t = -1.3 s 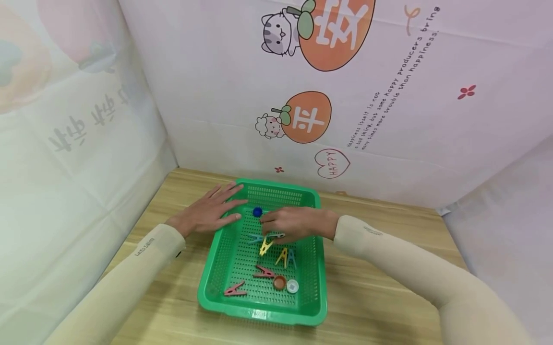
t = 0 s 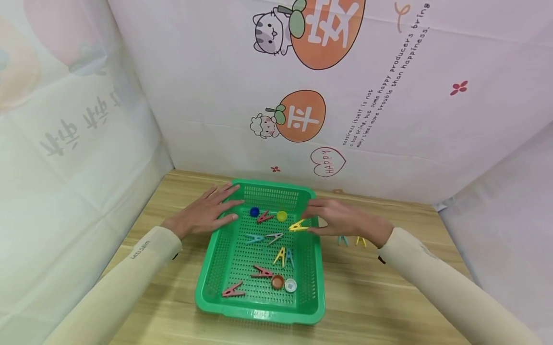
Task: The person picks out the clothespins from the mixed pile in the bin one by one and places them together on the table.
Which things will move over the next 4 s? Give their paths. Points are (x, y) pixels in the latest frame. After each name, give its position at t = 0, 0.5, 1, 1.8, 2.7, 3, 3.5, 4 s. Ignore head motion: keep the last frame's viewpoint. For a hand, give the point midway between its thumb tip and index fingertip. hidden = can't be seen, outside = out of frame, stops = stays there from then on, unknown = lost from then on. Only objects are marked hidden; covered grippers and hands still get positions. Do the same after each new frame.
yellow clothespin: (298, 226) (320, 222) (340, 222) (366, 223) (377, 231) stops
right hand: (311, 227) (334, 226) (353, 228) (379, 231) (389, 241) (390, 244) (392, 245) (388, 243)

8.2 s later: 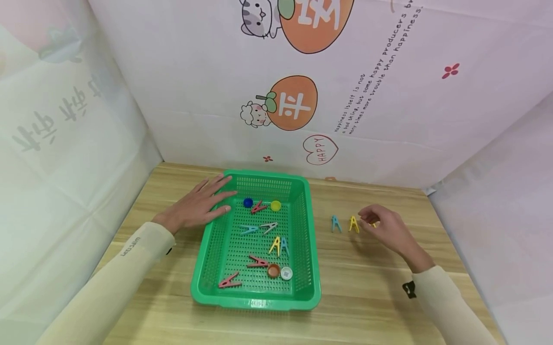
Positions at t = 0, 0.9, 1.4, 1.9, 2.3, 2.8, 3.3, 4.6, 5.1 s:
right hand: (365, 218) (338, 208) (320, 205) (298, 208) (278, 223) (255, 243) (242, 257) (238, 282) (243, 285)

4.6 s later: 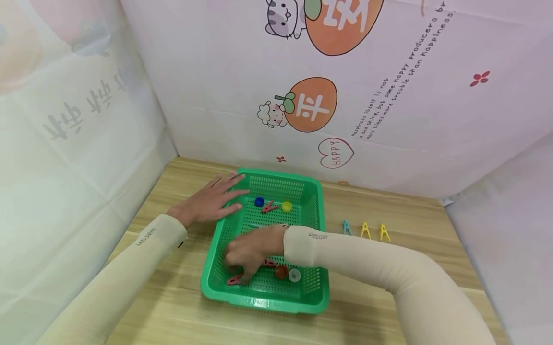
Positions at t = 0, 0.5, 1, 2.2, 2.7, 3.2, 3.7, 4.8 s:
pinkish-red clothespin: (236, 280) (236, 281) (236, 281) (249, 255) (259, 244) (283, 237) (303, 231) (318, 233)
right hand: (247, 281) (252, 285) (253, 281) (262, 258) (273, 248) (298, 242) (317, 235) (331, 241)

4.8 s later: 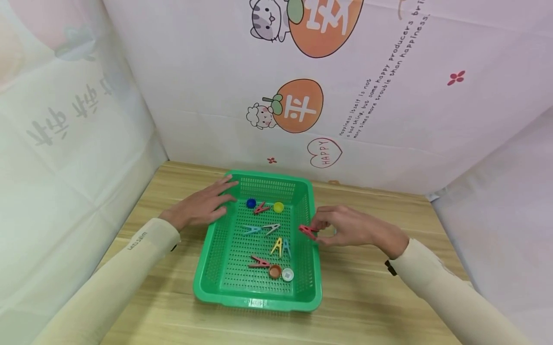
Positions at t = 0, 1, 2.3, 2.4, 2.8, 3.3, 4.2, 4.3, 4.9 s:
pinkish-red clothespin: (308, 231) (332, 229) (369, 228) (370, 228) (381, 226) (389, 225) stops
right hand: (321, 238) (344, 238) (380, 236) (382, 236) (390, 233) (398, 231) stops

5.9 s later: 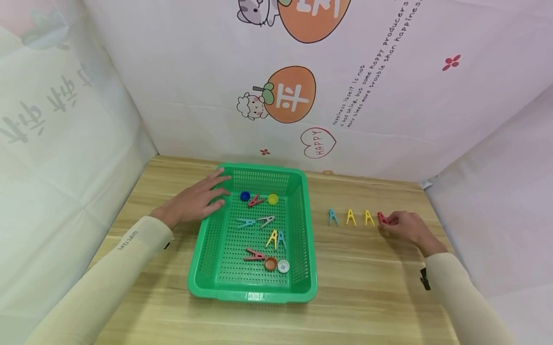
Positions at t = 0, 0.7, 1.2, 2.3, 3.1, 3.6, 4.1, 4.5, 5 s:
right hand: (389, 226) (392, 225) (395, 220) (353, 202) (306, 204) (282, 210) (269, 225) (266, 240) (262, 253)

